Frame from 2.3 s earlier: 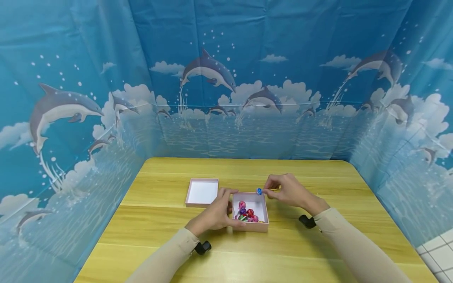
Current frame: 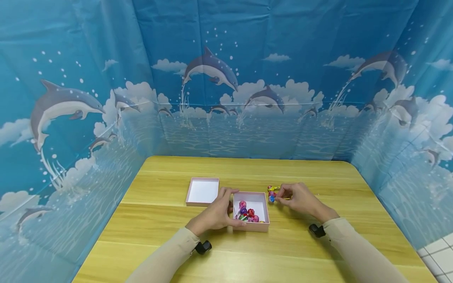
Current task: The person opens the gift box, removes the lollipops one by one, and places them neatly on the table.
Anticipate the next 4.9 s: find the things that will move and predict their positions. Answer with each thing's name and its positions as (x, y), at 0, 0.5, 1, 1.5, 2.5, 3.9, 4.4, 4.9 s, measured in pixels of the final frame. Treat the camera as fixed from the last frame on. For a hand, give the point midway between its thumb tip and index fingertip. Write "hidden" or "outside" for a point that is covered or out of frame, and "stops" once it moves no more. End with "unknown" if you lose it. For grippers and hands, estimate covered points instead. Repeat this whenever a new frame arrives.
right hand: (284, 200) (283, 201) (284, 200) (285, 201) (284, 196) (260, 199) (251, 203) (249, 206)

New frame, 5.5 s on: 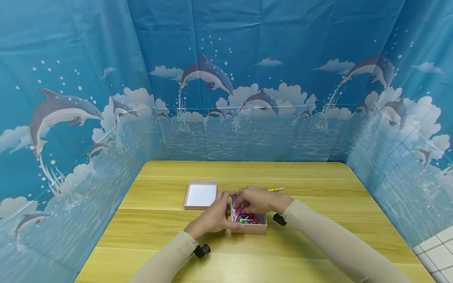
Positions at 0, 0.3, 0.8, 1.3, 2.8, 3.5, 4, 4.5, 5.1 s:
pink lollipop: (239, 211) (238, 211) (239, 210) (240, 206) (248, 194) (253, 191) (258, 189) (263, 187) (267, 187)
right hand: (245, 211) (245, 211) (245, 211) (245, 206) (253, 196) (258, 193) (263, 190) (267, 188) (271, 189)

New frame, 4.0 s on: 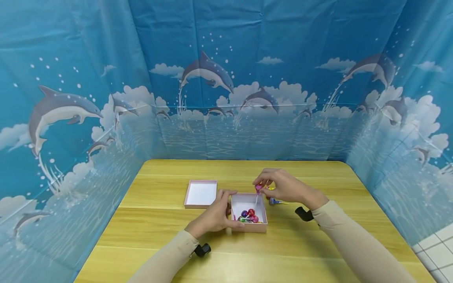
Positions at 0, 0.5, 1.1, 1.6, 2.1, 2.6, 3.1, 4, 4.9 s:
pink lollipop: (258, 188) (263, 186) (267, 186) (270, 189) (272, 193) (273, 198) (274, 202) (274, 206) (271, 207)
right hand: (263, 189) (268, 187) (271, 187) (274, 190) (276, 194) (277, 199) (277, 202) (277, 207) (277, 208)

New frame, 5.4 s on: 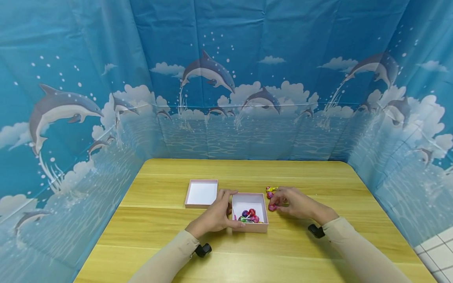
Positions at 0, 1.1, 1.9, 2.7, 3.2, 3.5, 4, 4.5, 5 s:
red lollipop: (252, 212) (252, 212) (252, 212) (252, 212) (251, 211) (250, 208) (251, 205) (254, 204) (257, 202)
right hand: (280, 208) (283, 203) (266, 201) (256, 213) (257, 214) (256, 213) (257, 207) (261, 205) (261, 201)

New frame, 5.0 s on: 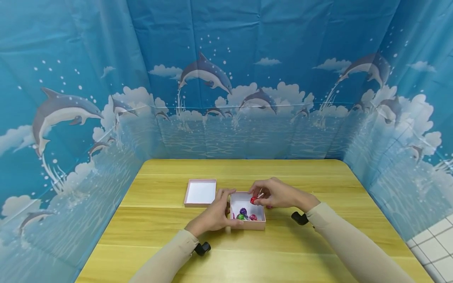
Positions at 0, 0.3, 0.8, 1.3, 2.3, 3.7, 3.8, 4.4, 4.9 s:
red lollipop: (254, 200) (258, 199) (260, 197) (264, 197) (270, 203) (270, 208) stops
right hand: (258, 199) (260, 198) (264, 199) (268, 199) (275, 204) (275, 211) (275, 211) (276, 212) (276, 208)

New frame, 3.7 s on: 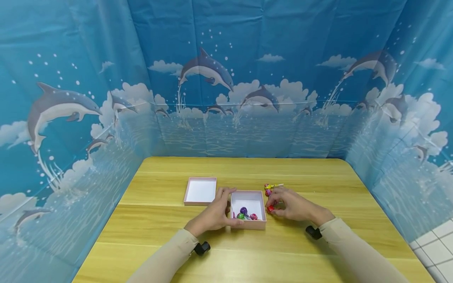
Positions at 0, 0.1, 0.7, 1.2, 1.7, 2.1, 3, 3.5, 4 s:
purple lollipop: (243, 211) (243, 211) (243, 211) (243, 211) (243, 211) (243, 211) (244, 210) (243, 207) (242, 200)
right hand: (276, 211) (277, 211) (277, 212) (277, 208) (271, 202) (259, 207) (249, 216) (247, 214) (246, 203)

